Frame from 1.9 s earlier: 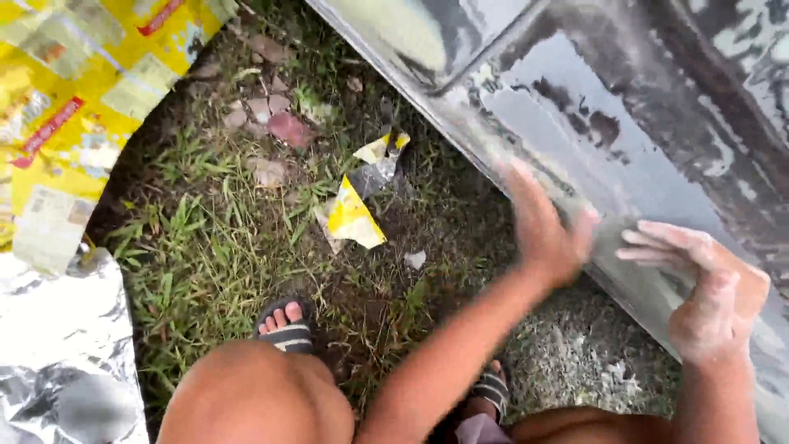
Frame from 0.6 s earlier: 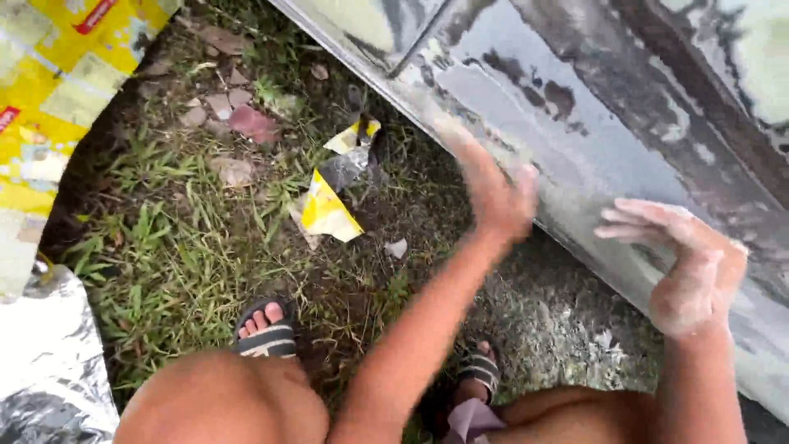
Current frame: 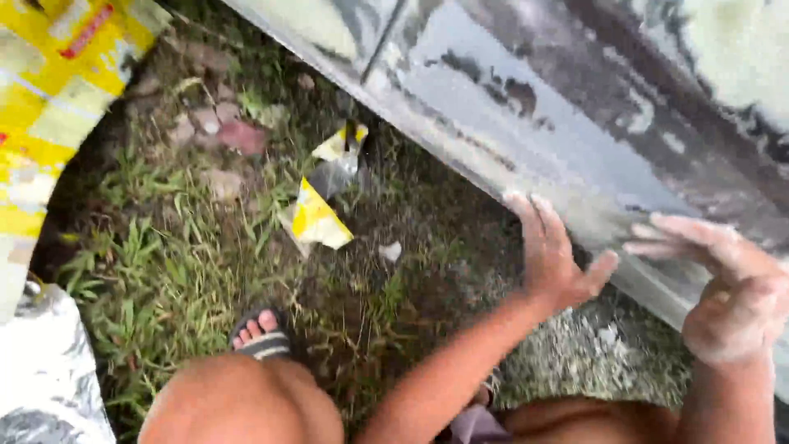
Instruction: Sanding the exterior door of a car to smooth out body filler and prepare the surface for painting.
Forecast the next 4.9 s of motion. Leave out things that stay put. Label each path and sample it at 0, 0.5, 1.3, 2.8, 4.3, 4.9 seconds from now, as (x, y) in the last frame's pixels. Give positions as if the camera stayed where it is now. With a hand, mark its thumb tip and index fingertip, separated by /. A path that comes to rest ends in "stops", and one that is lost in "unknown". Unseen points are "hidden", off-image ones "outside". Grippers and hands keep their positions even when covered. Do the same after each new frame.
left hand: (614, 257)/(534, 201) (629, 255)/(558, 209) (636, 271)/(559, 211) (567, 194)/(503, 162) (462, 135)/(401, 114) (398, 95)/(350, 79)
right hand: (772, 293)/(658, 223) outside/(672, 235) outside/(679, 238) (754, 262)/(648, 210) (662, 222)/(591, 189) (694, 247)/(624, 210)

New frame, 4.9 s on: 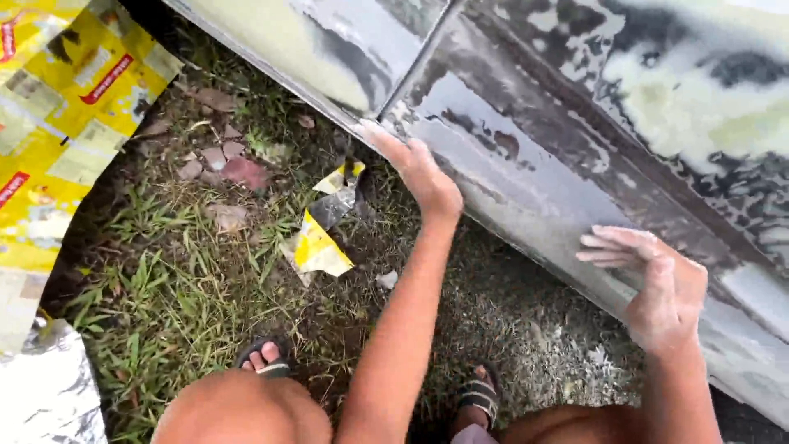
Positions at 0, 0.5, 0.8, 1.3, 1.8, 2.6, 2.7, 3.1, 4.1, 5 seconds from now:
left hand: (411, 142)/(367, 128) (436, 158)/(390, 146) (524, 217)/(468, 197) (485, 194)/(427, 176) (459, 172)/(406, 158) (554, 241)/(487, 212) (496, 194)/(436, 174) (507, 205)/(454, 182) (420, 158)/(378, 143) (475, 190)/(418, 163)
right hand: (659, 260)/(603, 233) (693, 271)/(621, 237) (664, 260)/(607, 230) (658, 258)/(608, 232) (666, 252)/(603, 227) (643, 246)/(590, 226) (640, 245)/(579, 227) (598, 224)/(545, 213) (610, 238)/(559, 221) (650, 253)/(589, 227)

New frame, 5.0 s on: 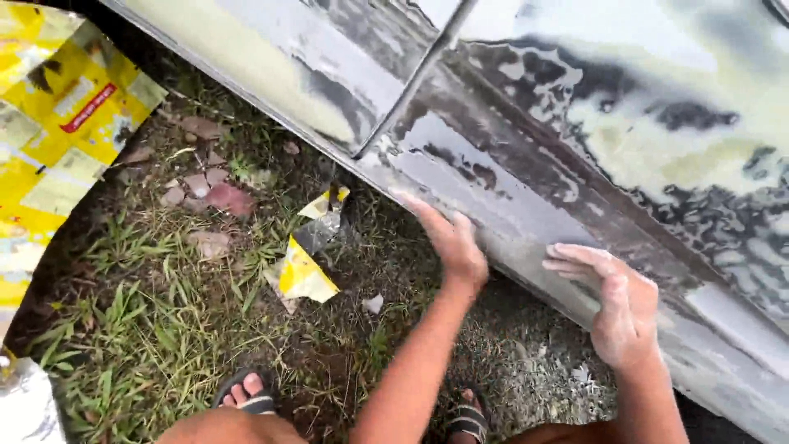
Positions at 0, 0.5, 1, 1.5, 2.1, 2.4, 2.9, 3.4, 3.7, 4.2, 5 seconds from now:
folded gray sandpaper piece: hidden hidden hidden hidden hidden hidden (416, 149) (679, 269) outside outside outside
left hand: (454, 216)/(399, 191) (489, 240)/(428, 216) (427, 189)/(376, 181) (429, 194)/(377, 187) (510, 239)/(446, 213) (508, 238)/(472, 191) (443, 161)/(403, 127) (653, 279)/(659, 265) outside outside outside
right hand: (613, 277)/(559, 252) (624, 273)/(566, 250) (625, 282)/(568, 255) (635, 288)/(575, 259) (616, 288)/(560, 259) (621, 283)/(561, 258) (642, 310)/(609, 283) (695, 326)/(704, 264) outside outside outside

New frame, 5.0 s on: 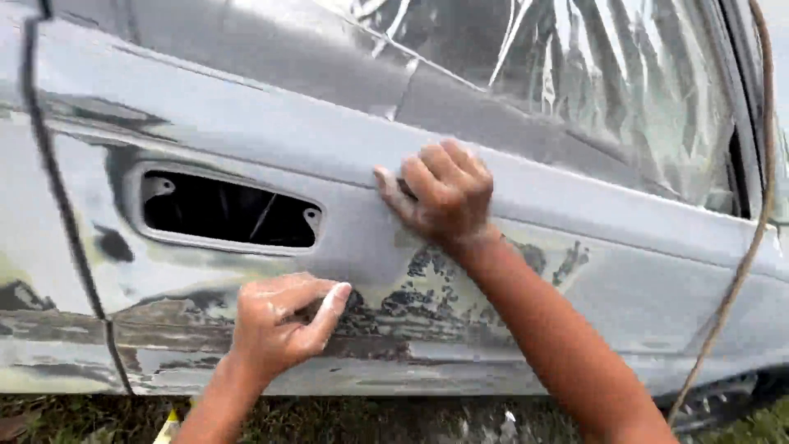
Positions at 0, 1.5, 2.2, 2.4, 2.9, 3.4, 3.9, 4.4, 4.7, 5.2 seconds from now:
folded gray sandpaper piece: (407, 212) (420, 222) (519, 224) (568, 231) (589, 233) (590, 243) (560, 247) (475, 223) (415, 206) (412, 215)
left hand: (342, 285)/(338, 301) (420, 322)/(410, 319) (424, 332)/(410, 328) (419, 328)/(401, 334) (424, 314)/(414, 316) (429, 314)/(420, 311) (362, 326)/(326, 345) (367, 333)/(332, 347) (358, 356)/(311, 378) (332, 326)/(298, 367)
right hand: (379, 166)/(421, 189) (401, 167)/(429, 193) (537, 171)/(539, 206) (610, 176)/(603, 218) (637, 179)/(622, 218) (626, 200)/(626, 243) (547, 220)/(573, 242) (497, 241)/(528, 241) (298, 234)/(356, 236) (310, 251)/(358, 253)

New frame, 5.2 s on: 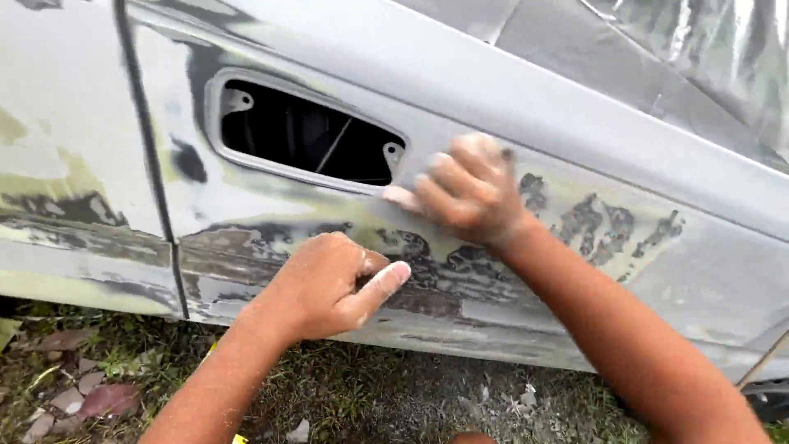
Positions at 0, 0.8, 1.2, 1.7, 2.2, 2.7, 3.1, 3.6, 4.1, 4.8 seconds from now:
folded gray sandpaper piece: (503, 158) hidden hidden hidden hidden hidden hidden hidden hidden (320, 146)
left hand: (402, 268)/(359, 306) (375, 297)/(365, 302) (375, 295)/(345, 305) (371, 290)/(328, 295) (380, 299)/(344, 299) (340, 313)/(318, 308) (328, 308)/(321, 311) (321, 299)/(314, 307) (271, 262)/(277, 263) (185, 205)/(198, 233)
right hand: (384, 186)/(432, 195) (506, 230)/(541, 244) (456, 232)/(496, 239) (395, 223)/(445, 221) (399, 196)/(455, 204) (378, 211)/(430, 221) (376, 211)/(415, 228) (383, 236)/(426, 243) (369, 217)/(408, 234) (201, 155)/(249, 166)

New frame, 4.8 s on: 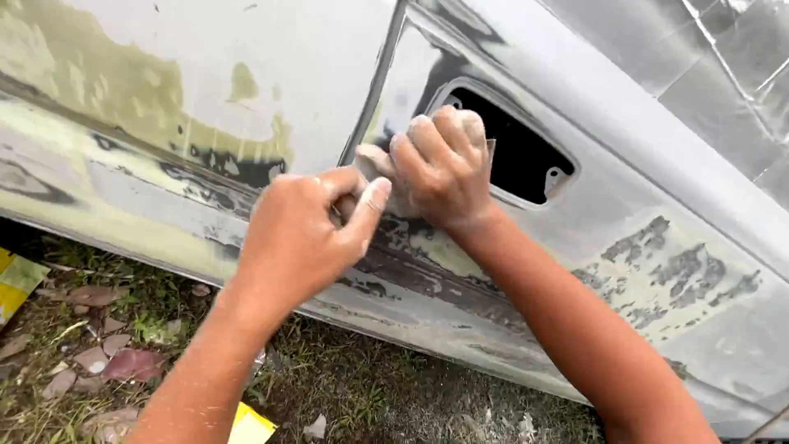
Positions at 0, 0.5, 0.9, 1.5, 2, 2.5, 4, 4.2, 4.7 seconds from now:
folded gray sandpaper piece: (486, 153) (474, 140) hidden hidden hidden hidden hidden hidden hidden
left hand: (379, 190)/(367, 217) (344, 174)/(327, 250) (336, 163)/(322, 241) (363, 193)/(324, 256) (286, 155)/(304, 232) (370, 180)/(348, 245) (338, 193)/(312, 253) (346, 196)/(321, 254) (245, 152)/(275, 238)
right hand: (365, 143)/(407, 161) (345, 133)/(393, 149) (441, 246)/(489, 260) (401, 272)/(440, 273) (434, 285)/(474, 283) (418, 274)/(456, 276) (373, 180)/(420, 200) (471, 255)/(503, 266) (339, 220)/(359, 219)

